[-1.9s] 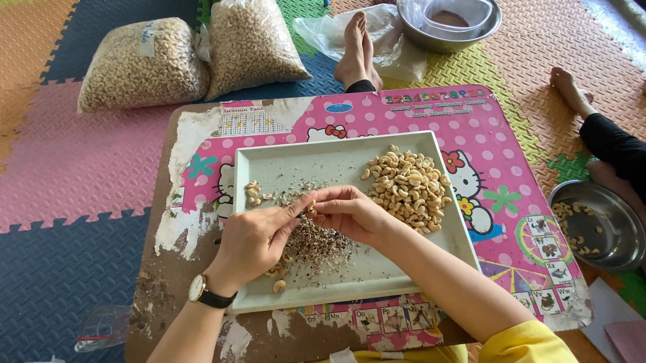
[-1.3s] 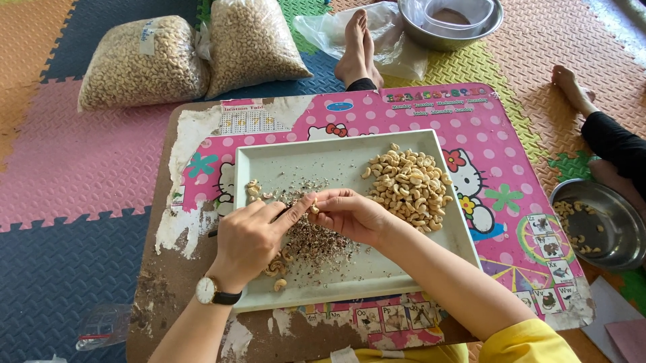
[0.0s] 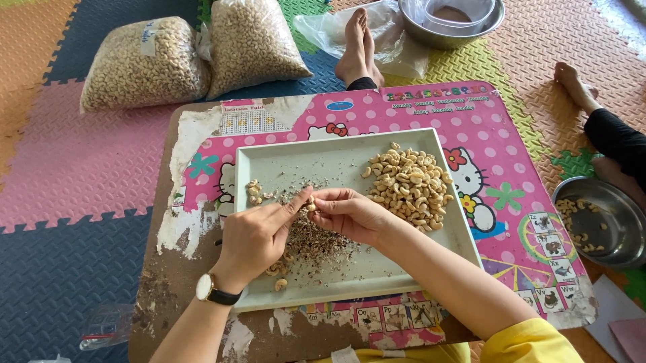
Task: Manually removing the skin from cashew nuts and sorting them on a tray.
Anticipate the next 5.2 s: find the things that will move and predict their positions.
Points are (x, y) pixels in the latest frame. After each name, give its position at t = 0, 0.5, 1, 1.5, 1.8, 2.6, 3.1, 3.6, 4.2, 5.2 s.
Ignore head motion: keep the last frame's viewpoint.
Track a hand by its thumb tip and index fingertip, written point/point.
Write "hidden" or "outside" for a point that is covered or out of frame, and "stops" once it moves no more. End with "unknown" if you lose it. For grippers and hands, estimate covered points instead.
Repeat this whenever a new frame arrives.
small dark-handled peeling knife: (268, 222) (264, 222) (267, 222) (261, 220) (266, 215) (242, 195) (278, 190) (254, 187) (249, 237) (283, 236)
cashew nut: hidden hidden hidden hidden hidden hidden hidden (263, 269) (304, 223) (313, 218)
left hand: (294, 212)/(308, 191) (286, 211)/(306, 192) (291, 207)/(308, 190) (284, 206)/(302, 190) (281, 208)/(285, 205) (239, 199)/(262, 207) (281, 191)/(289, 192) (251, 189)/(265, 197) (270, 219)/(287, 208) (286, 237)/(307, 201)
right hand: (321, 201)/(311, 197) (321, 202)/(312, 194) (317, 205)/(310, 194) (308, 208)/(308, 191) (324, 202)/(314, 197) (289, 261)/(285, 258) (273, 282)/(276, 267) (263, 280)/(267, 267) (307, 233)/(303, 216) (318, 229)/(313, 208)

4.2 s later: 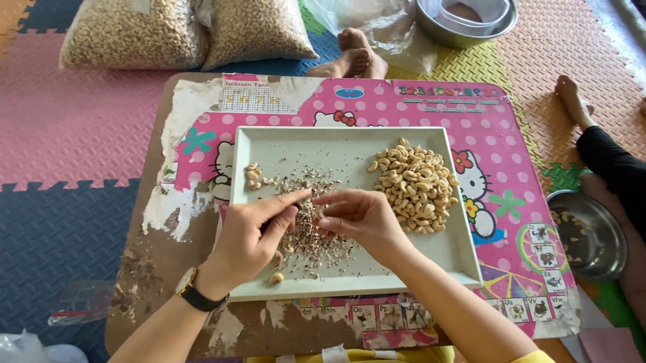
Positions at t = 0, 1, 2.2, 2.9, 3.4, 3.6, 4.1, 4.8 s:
small dark-handled peeling knife: (268, 223) (298, 225) (302, 223) (301, 223) (293, 225) (288, 223) (288, 224) (294, 225)
cashew nut: (319, 213) (329, 209) stops
left hand: (292, 206)/(308, 196) (300, 225)/(328, 191) (308, 224)/(334, 192) (317, 217)/(340, 196) (314, 216)/(339, 198) (310, 217)/(336, 200) stops
right hand: (322, 224)/(318, 205) (333, 220)/(329, 199) (336, 220)/(333, 200) (334, 218)/(334, 199) (333, 220)/(333, 201) stops

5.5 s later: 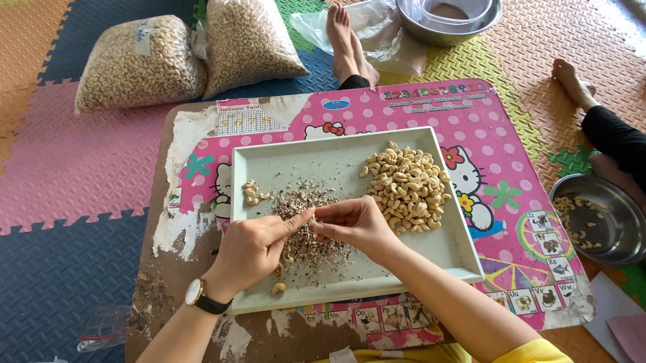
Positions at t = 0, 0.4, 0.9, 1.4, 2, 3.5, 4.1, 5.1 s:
right hand: (319, 231)/(315, 213) (318, 232)/(314, 215) (321, 226)/(314, 216) (318, 223)/(315, 208) (323, 216)/(315, 211) (324, 227)/(315, 214) (322, 226)/(318, 212) (326, 218)/(318, 208)

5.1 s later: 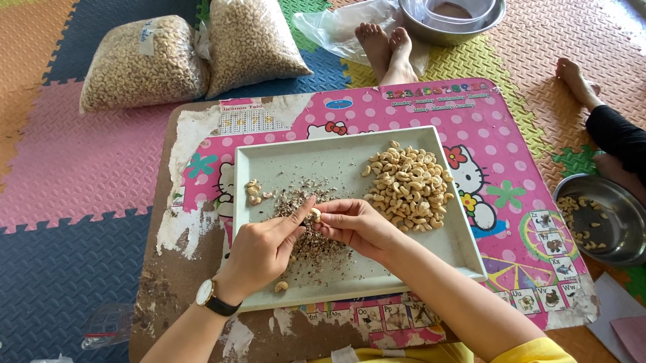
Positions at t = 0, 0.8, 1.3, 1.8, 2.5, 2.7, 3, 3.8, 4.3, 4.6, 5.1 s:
left hand: (303, 226)/(318, 198) (300, 223)/(316, 199) (300, 223)/(318, 198) (298, 222)/(316, 201) (299, 225)/(321, 203) (299, 227)/(322, 211) (302, 229)/(322, 208) (299, 231)/(323, 207) (295, 225)/(312, 211) (297, 226)/(317, 205) (298, 224)/(316, 205)

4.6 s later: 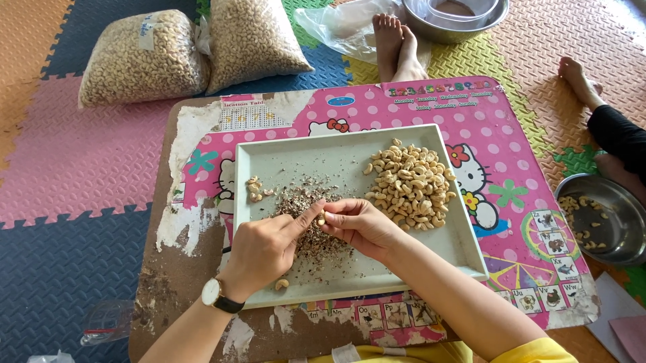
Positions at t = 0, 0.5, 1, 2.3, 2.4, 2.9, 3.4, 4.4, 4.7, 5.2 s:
right hand: (331, 216)/(327, 206) (328, 217)/(324, 206) (328, 217)/(323, 209) (330, 218)/(325, 211) (330, 219)/(325, 212) (330, 219)/(320, 212) (332, 219)/(320, 208) (327, 226)/(319, 214) (326, 227)/(319, 211) (320, 226)/(316, 210)

